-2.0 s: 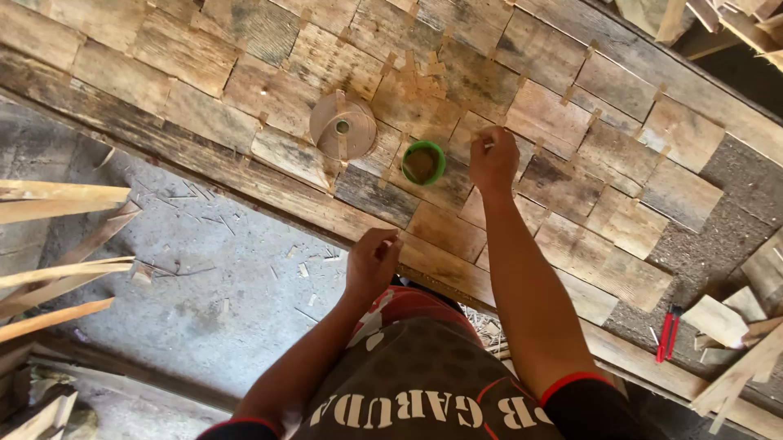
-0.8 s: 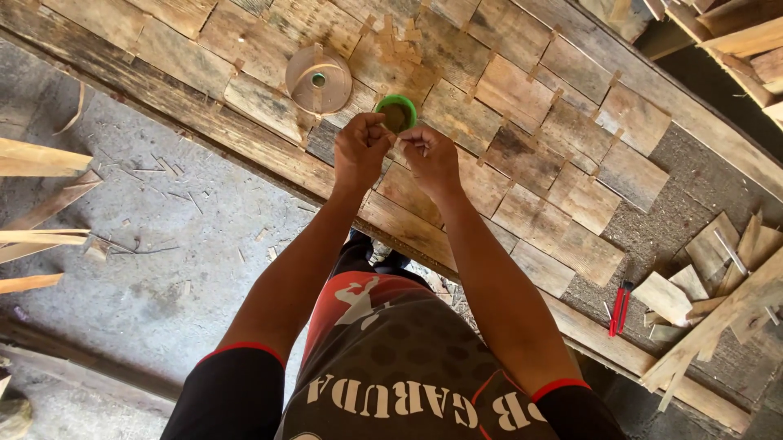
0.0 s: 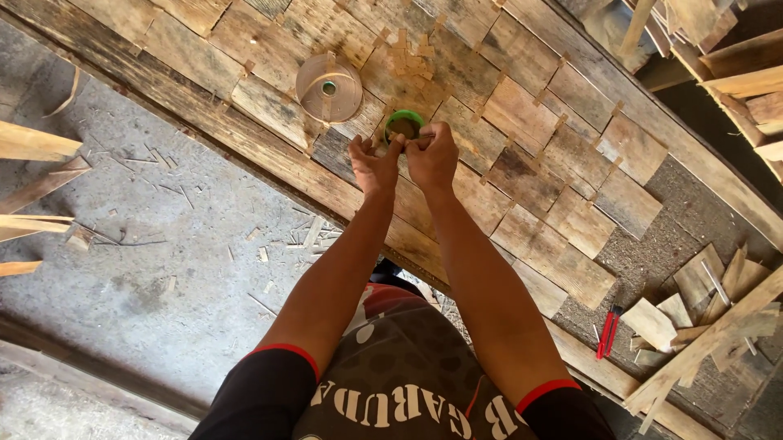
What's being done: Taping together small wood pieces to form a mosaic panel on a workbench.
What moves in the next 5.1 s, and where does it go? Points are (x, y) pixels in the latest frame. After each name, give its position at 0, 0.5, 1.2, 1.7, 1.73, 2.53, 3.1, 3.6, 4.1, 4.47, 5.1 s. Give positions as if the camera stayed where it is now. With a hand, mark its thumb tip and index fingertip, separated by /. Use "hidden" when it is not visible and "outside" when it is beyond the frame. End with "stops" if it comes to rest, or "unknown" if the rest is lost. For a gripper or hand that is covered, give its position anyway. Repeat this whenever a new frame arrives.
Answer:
short brown paper tape strip: (409, 141) (414, 139) (397, 139) (393, 141) (393, 142) (396, 190) (401, 183) stops
left hand: (402, 137)/(359, 135) (396, 131)/(362, 129) (391, 137)/(363, 126) (390, 139)/(369, 136) (390, 140)/(369, 138) (386, 195)/(373, 188) (382, 207)/(393, 187) (375, 207)/(395, 186) (372, 203)/(396, 182) (382, 204)/(397, 185) (380, 208)/(395, 185)
right hand: (407, 140)/(423, 133) (424, 141)/(442, 133) (409, 136)/(435, 120) (402, 133)/(423, 129) (403, 132)/(424, 130) (406, 186)/(408, 190) (409, 176)/(412, 177) (407, 174)/(412, 177) (407, 175)/(412, 177) (408, 175)/(411, 176) (405, 173)/(422, 171)

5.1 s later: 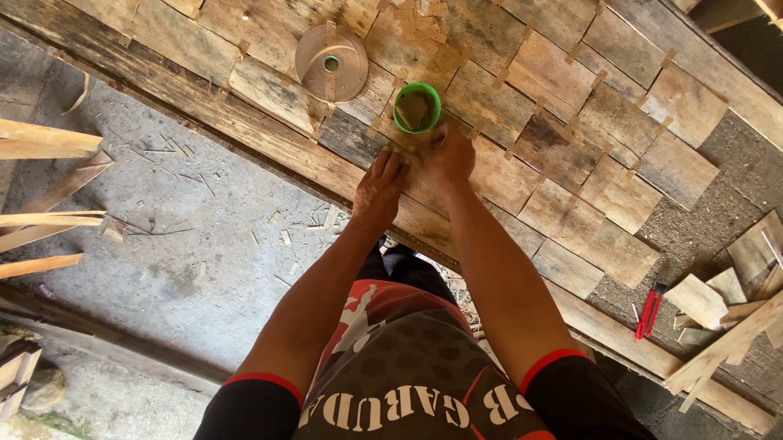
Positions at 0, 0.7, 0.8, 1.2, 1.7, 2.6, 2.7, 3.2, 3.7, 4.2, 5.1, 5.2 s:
short brown paper tape strip: hidden hidden hidden hidden hidden hidden hidden hidden (427, 40) (427, 50) (415, 113) (416, 112)
left hand: (392, 185)/(406, 160) (380, 177)/(396, 151) (379, 179)/(395, 151) (381, 180)/(395, 152) (380, 179)/(395, 150) (379, 180)/(395, 149) (378, 180)/(395, 149) (375, 183)/(392, 144) (375, 185)/(391, 145) (376, 183)/(389, 143) (413, 114)/(370, 104) (411, 110)/(370, 104)
right hand: (416, 145)/(436, 142) (411, 158)/(430, 137) (409, 162)/(428, 137) (456, 125)/(456, 123) (452, 84)/(444, 66) (437, 73)/(441, 66) (437, 74)/(444, 66) (436, 61)/(437, 62) (428, 51)/(424, 41) (433, 53)/(432, 50) (416, 113)/(422, 100) (416, 115)/(430, 97)

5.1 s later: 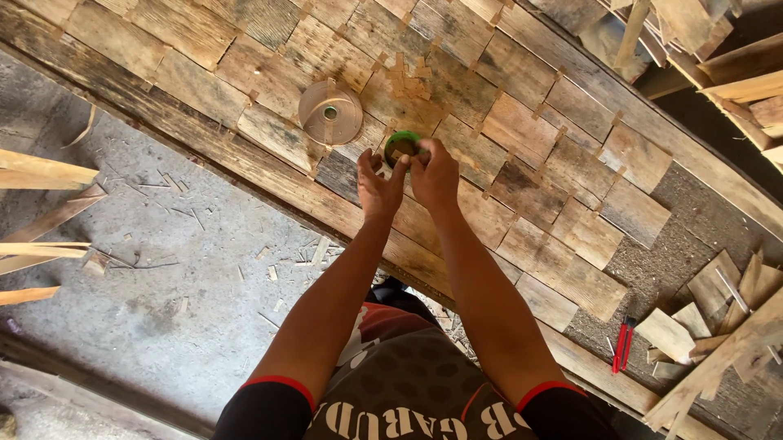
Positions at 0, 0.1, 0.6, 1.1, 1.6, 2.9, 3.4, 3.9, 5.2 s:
short brown paper tape strip: (410, 158) (410, 157) (416, 158) (410, 162) (401, 163) (422, 191) (433, 212) stops
left hand: (408, 158)/(369, 149) (406, 154)/(369, 149) (404, 150)/(369, 147) (408, 162)/(394, 143) (401, 163)/(379, 153) (420, 193)/(401, 184) (426, 242)/(426, 228) (425, 247)/(432, 226) (426, 250)/(434, 222)
right hand: (411, 157)/(416, 146) (411, 159)/(423, 144) (425, 159)/(441, 146) (425, 158)/(433, 139) (437, 153)/(442, 130) (432, 185)/(431, 185) (443, 205)/(446, 202) (437, 202)/(445, 203) (441, 198)/(450, 199)

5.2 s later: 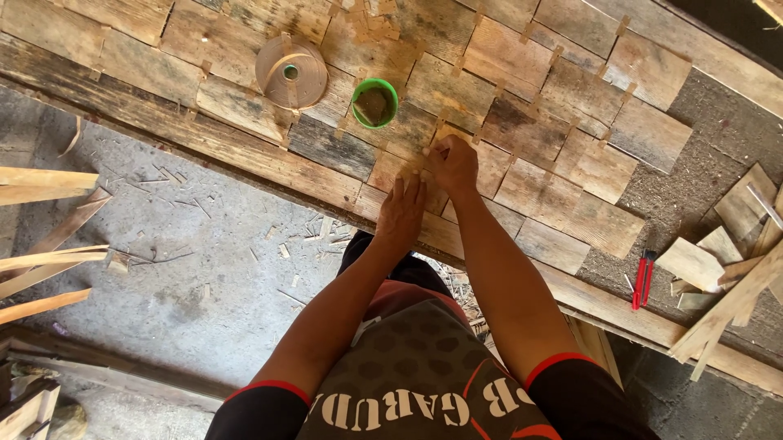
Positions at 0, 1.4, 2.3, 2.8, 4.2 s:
short brown paper tape strip: hidden hidden hidden (410, 64) (375, 99)
left hand: (417, 209)/(421, 178) (403, 205)/(410, 173) (401, 212)/(408, 180) (401, 208)/(406, 178) (372, 106)/(330, 98)
right hand: (426, 151)/(437, 150) (421, 172)/(434, 154) (404, 75)/(396, 53) (412, 65)/(411, 60) (380, 104)/(393, 93)

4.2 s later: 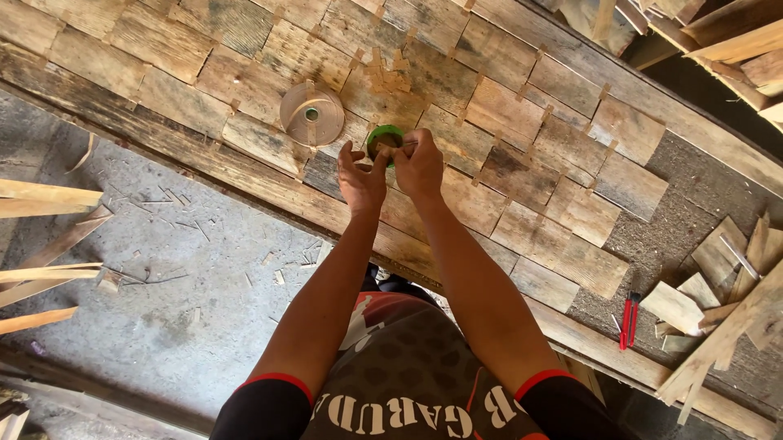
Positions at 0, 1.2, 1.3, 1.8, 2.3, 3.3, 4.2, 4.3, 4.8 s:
green cup with sponge: (387, 143) (387, 143) (387, 143) (387, 143) (391, 147) (425, 160) stops
short brown paper tape strip: (390, 144) (391, 151) (387, 151) (381, 153) (360, 167) (384, 217) (446, 225) (445, 228) (450, 240)
left hand: (388, 151)/(349, 141) (384, 153)/(359, 139) (382, 154)/(356, 143) (379, 154)/(354, 145) (352, 173)/(328, 163) (386, 218)/(366, 205) (437, 229)/(421, 215) (437, 230)/(421, 216) (442, 276)/(441, 262)
right hand: (395, 149)/(407, 140) (405, 145)/(413, 127) (410, 144)/(419, 125) (385, 148)/(407, 145) (375, 159)/(410, 115) (416, 184)/(439, 132) (460, 221)/(458, 220) (457, 225)/(456, 225) (455, 232)/(457, 230)

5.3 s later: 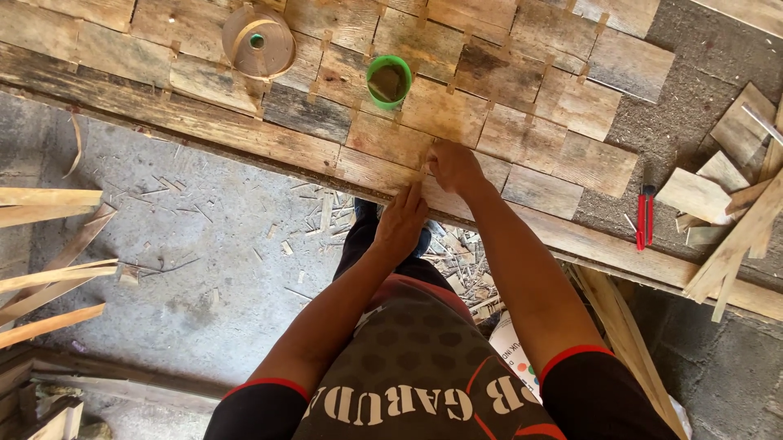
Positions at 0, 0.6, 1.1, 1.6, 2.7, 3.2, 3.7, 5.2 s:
left hand: (421, 217)/(422, 201) (421, 217)/(421, 203) (424, 217)/(421, 203) (422, 217)/(421, 202) (407, 215)/(407, 187) (404, 222)/(397, 194) (367, 215)/(362, 211) (417, 144)/(419, 139)
right hand: (429, 166)/(432, 165) (431, 164)/(432, 160) (427, 165)/(434, 161) (423, 164)/(434, 160) (412, 179)/(431, 161) (431, 130)/(433, 127) (394, 46)/(380, 26) (425, 133)/(426, 131)

